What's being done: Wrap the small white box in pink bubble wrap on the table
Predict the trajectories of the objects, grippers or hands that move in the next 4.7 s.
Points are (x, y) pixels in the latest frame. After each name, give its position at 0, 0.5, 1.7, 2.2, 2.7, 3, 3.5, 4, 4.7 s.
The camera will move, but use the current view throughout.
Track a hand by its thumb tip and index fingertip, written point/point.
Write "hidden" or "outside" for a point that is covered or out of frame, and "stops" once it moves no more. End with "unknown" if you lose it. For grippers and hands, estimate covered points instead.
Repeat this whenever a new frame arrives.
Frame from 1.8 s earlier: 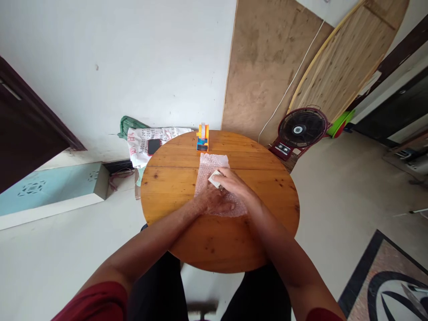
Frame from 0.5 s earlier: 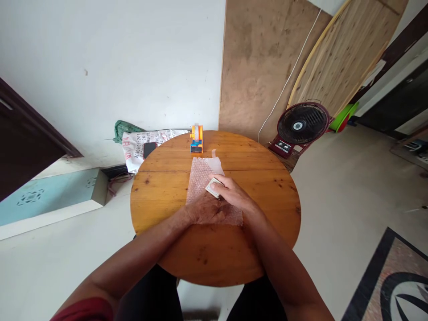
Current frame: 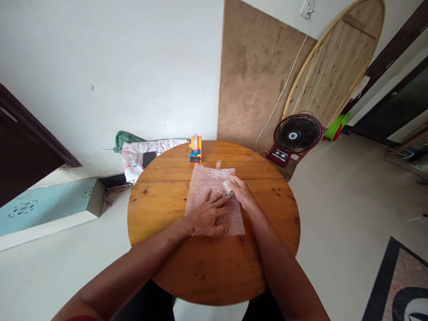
small white box: (229, 187) (223, 194) (223, 193) (224, 194) (217, 195) stops
left hand: (225, 229)/(235, 209) (211, 203)/(215, 184) (210, 204)/(207, 185) (213, 213)/(208, 188) (213, 215)/(209, 188) (212, 217)/(208, 188) unknown
right hand: (228, 182)/(225, 178) (231, 175)/(225, 179) (225, 198)/(222, 178) (224, 203)/(219, 185) (221, 204)/(215, 186) (219, 203)/(217, 192) stops

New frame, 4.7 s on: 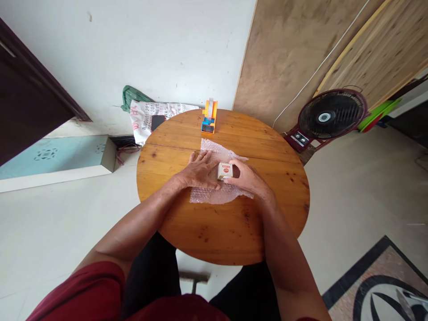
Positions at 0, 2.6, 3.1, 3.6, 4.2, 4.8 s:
pink bubble wrap sheet: (220, 174) (220, 172) (221, 170) (231, 165) stops
left hand: (220, 190)/(219, 161) (229, 179)/(231, 166) (220, 202)/(218, 201) (225, 167)/(225, 168) (226, 171)/(223, 172) (230, 170)/(223, 171)
right hand: (226, 180)/(227, 169) (242, 172)/(230, 160) (242, 169)/(232, 160) (240, 166)/(235, 160) (236, 170)/(234, 172) (238, 169)/(236, 172)

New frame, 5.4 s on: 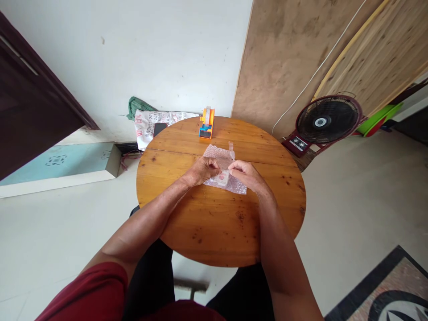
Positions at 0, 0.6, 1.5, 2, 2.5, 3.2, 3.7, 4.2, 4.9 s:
left hand: (222, 173)/(217, 174) (223, 174)/(216, 174) (221, 173)/(218, 171) (211, 173)/(204, 174) (211, 179)/(200, 174) (220, 173)/(212, 174) (223, 172)/(217, 172) (223, 178)/(222, 179) (223, 181)/(227, 179)
right hand: (231, 172)/(230, 173) (230, 172)/(231, 175) (222, 176)/(219, 175) (223, 176)/(219, 174) (224, 176)/(220, 177) (222, 176)/(220, 176) (223, 176)/(221, 177) (228, 176)/(224, 176) (233, 177)/(233, 180)

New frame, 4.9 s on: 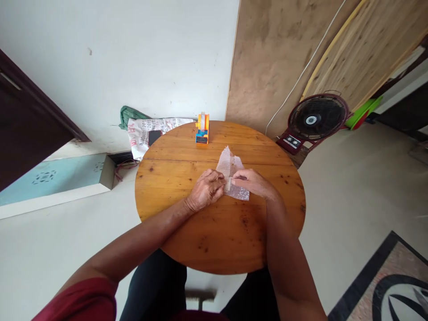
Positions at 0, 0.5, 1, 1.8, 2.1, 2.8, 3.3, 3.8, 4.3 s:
pink bubble wrap sheet: (230, 175) (226, 174) (228, 173) (226, 171) stops
left hand: (224, 186)/(228, 184) (225, 188)/(227, 187) (226, 188)/(228, 186) (224, 189)/(227, 187) (218, 187)/(223, 184) (224, 184)/(217, 185) (226, 183)/(217, 186) (226, 183)/(218, 185) (222, 184)/(220, 185)
right hand: (234, 182)/(234, 184) (239, 185)/(244, 191) (236, 184)/(240, 184) (230, 179)/(232, 166) (232, 185)/(231, 169) (225, 191)/(227, 166) (229, 185)/(228, 163) unknown

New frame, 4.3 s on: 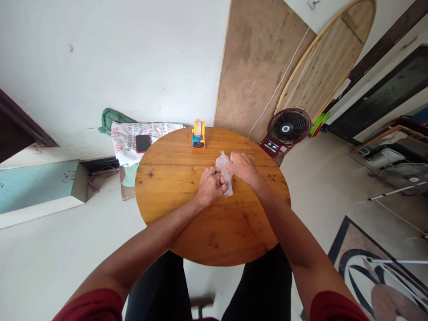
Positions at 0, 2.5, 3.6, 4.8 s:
left hand: (224, 185)/(222, 185) (225, 186)/(224, 187) (225, 185)/(229, 181) (222, 183)/(215, 170)

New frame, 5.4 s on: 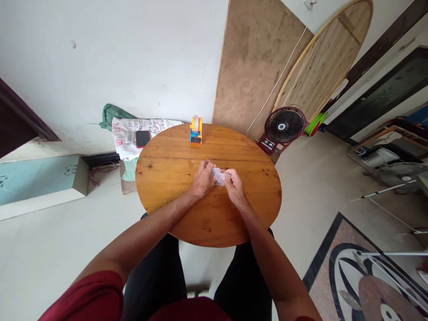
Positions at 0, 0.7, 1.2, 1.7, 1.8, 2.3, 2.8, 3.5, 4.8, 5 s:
pink bubble wrap sheet: (218, 177) (218, 181) (218, 181) (218, 174) (218, 168) stops
left hand: (215, 177)/(216, 168) (209, 187)/(219, 173) (209, 186)/(219, 176) unknown
right hand: (224, 175)/(224, 177) (222, 189)/(217, 182) (227, 194)/(216, 180) (223, 185)/(217, 171) (221, 179)/(217, 164) (221, 167)/(220, 160) (227, 161)/(227, 158) (231, 161)/(229, 160) (226, 166)/(220, 167) (225, 168)/(218, 167)

